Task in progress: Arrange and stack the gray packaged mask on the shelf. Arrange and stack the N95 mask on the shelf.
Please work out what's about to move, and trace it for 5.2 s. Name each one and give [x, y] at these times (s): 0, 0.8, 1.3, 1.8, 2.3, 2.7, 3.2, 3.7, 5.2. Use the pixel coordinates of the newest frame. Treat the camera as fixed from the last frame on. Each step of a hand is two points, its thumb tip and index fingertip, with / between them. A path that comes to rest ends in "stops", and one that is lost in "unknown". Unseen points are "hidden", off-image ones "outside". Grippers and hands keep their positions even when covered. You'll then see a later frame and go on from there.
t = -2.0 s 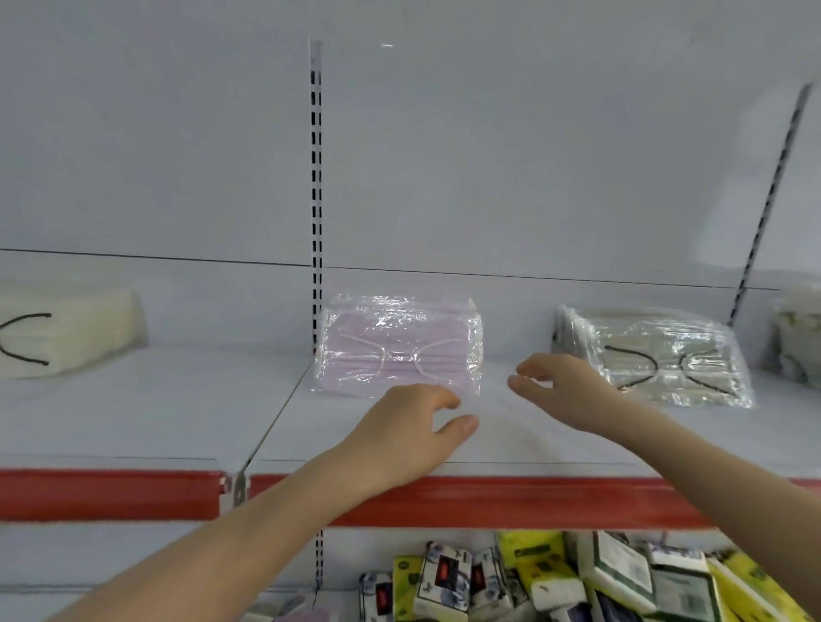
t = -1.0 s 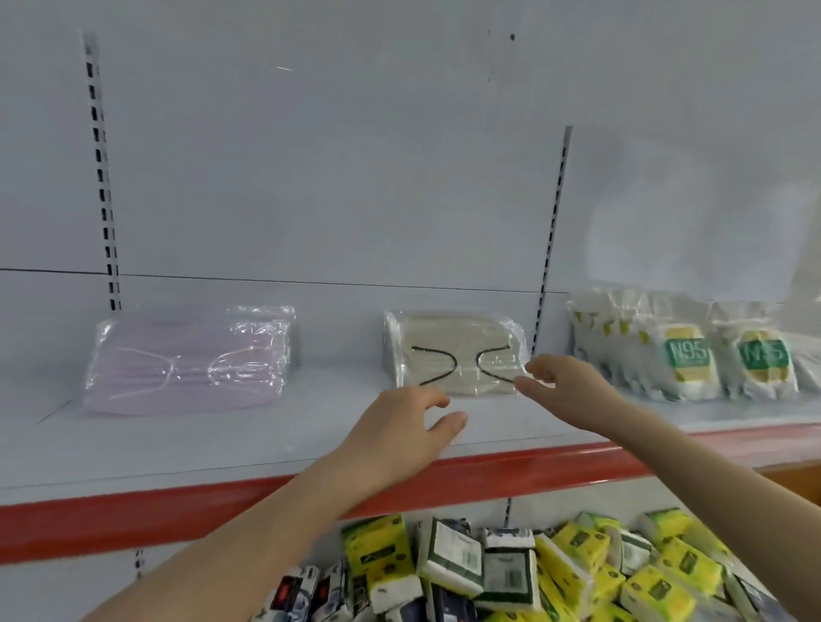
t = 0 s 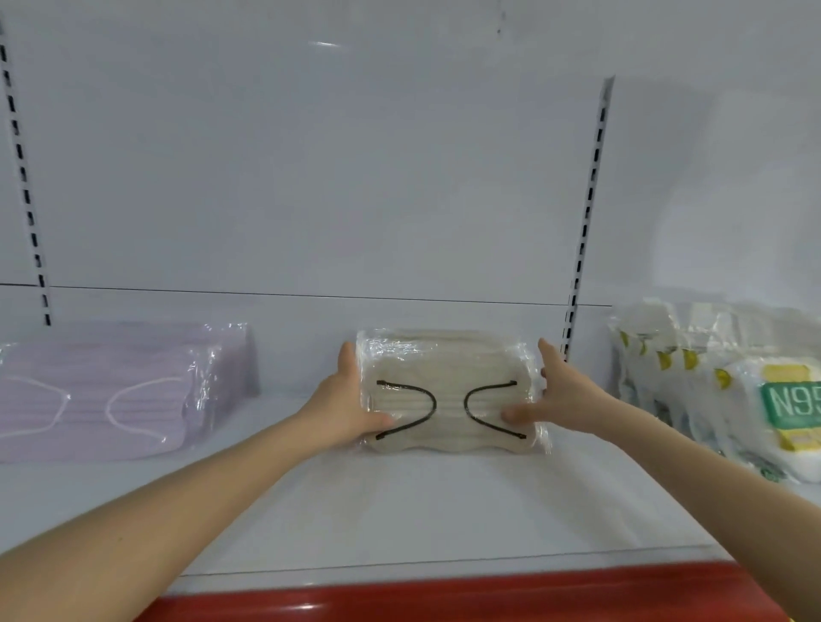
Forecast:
stack of gray packaged masks: [449, 395] [448, 392] [452, 391] [445, 386] [444, 386] [444, 389] [445, 386] [441, 386] [417, 386]
left hand: [399, 413]/[364, 352] [394, 408]/[368, 342] [401, 407]/[363, 345] [403, 407]/[368, 361] [400, 396]/[359, 341] [407, 397]/[383, 330] [391, 427]/[366, 345] [388, 425]/[369, 357] outside
right hand: [496, 416]/[537, 338] [399, 400]/[404, 333] [490, 395]/[506, 374] [485, 410]/[483, 380] [485, 408]/[479, 366] [489, 411]/[484, 367] [498, 423]/[502, 385] [483, 425]/[504, 370] outside

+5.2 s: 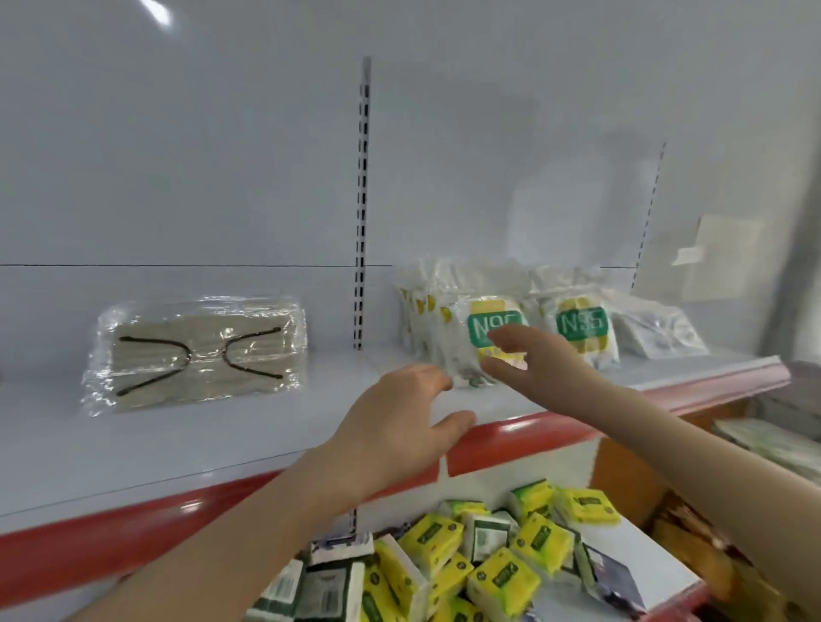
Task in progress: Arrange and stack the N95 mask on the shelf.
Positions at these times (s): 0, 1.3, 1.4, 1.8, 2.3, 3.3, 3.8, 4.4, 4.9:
stack of N95 mask packs: [468, 323] [468, 330] [468, 331] [470, 328] [465, 326] [483, 323] [489, 318] [489, 318] [472, 322]
stack of N95 mask packs: [575, 319] [572, 317] [578, 315] [580, 315] [580, 315] [557, 318] [565, 319] [564, 318] [552, 318]
left hand: [483, 403]/[465, 361] [501, 359]/[477, 288] [505, 358]/[477, 287] [488, 273]/[421, 258] [468, 297]/[428, 261] [527, 351]/[526, 313] [557, 361]/[581, 329] [558, 357]/[564, 318] [461, 391]/[493, 336]
right hand: [478, 358]/[483, 330] [564, 338]/[552, 299] [551, 337]/[540, 299] [510, 395]/[480, 325] [484, 387]/[467, 319] [557, 372]/[552, 325] [583, 290]/[588, 272] [582, 284]/[588, 262] [565, 355]/[551, 303]

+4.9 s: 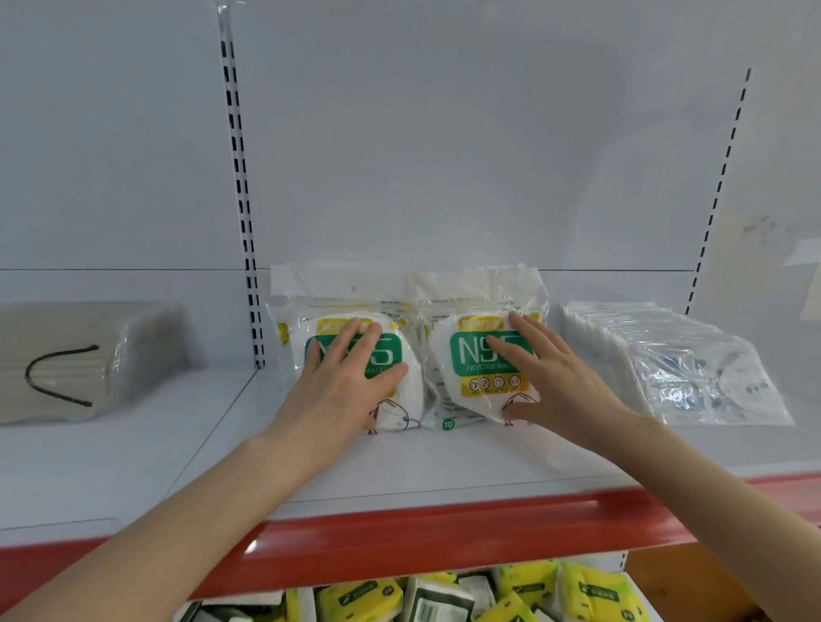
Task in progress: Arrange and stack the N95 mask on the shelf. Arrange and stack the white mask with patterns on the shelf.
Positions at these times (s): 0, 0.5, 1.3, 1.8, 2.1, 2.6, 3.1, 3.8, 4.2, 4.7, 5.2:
stack of white patterned masks: [677, 364] [677, 364] [677, 364] [682, 365] [670, 358] [676, 353] [666, 357] [672, 357] [674, 353] [660, 360] [673, 358]
left hand: [333, 441]/[384, 369] [415, 432]/[413, 387] [757, 418]/[702, 400] [676, 393]/[607, 316] [654, 377]/[608, 311] [673, 375]/[604, 298] [666, 371]/[588, 298] [661, 373]/[576, 310] [676, 364]/[571, 304] [657, 359]/[570, 301] [688, 365]/[568, 301]
right hand: [495, 406]/[482, 326] [502, 386]/[505, 326] [770, 384]/[759, 333] [722, 383]/[716, 315] [700, 369]/[698, 304] [724, 377]/[694, 295] [649, 298]/[621, 299] [768, 365]/[682, 321] [756, 338]/[680, 317] [712, 292]/[650, 299] [740, 328]/[690, 293]

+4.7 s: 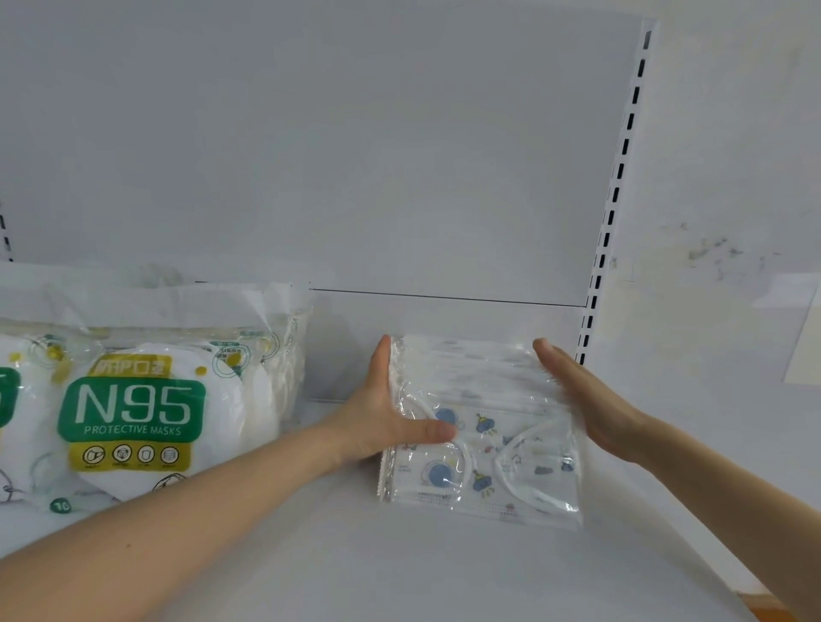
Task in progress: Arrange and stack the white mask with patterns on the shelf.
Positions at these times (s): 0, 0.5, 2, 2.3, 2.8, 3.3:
left hand: [454, 429]/[388, 335] [456, 448]/[376, 335] [451, 464]/[417, 375] [442, 461]/[413, 379] [445, 468]/[425, 393] [444, 478]/[434, 399]
right hand: [538, 340]/[510, 340] [547, 400]/[551, 338] [415, 361]/[432, 368] [504, 371]/[516, 311] [513, 463]/[505, 449] [509, 461]/[498, 441]

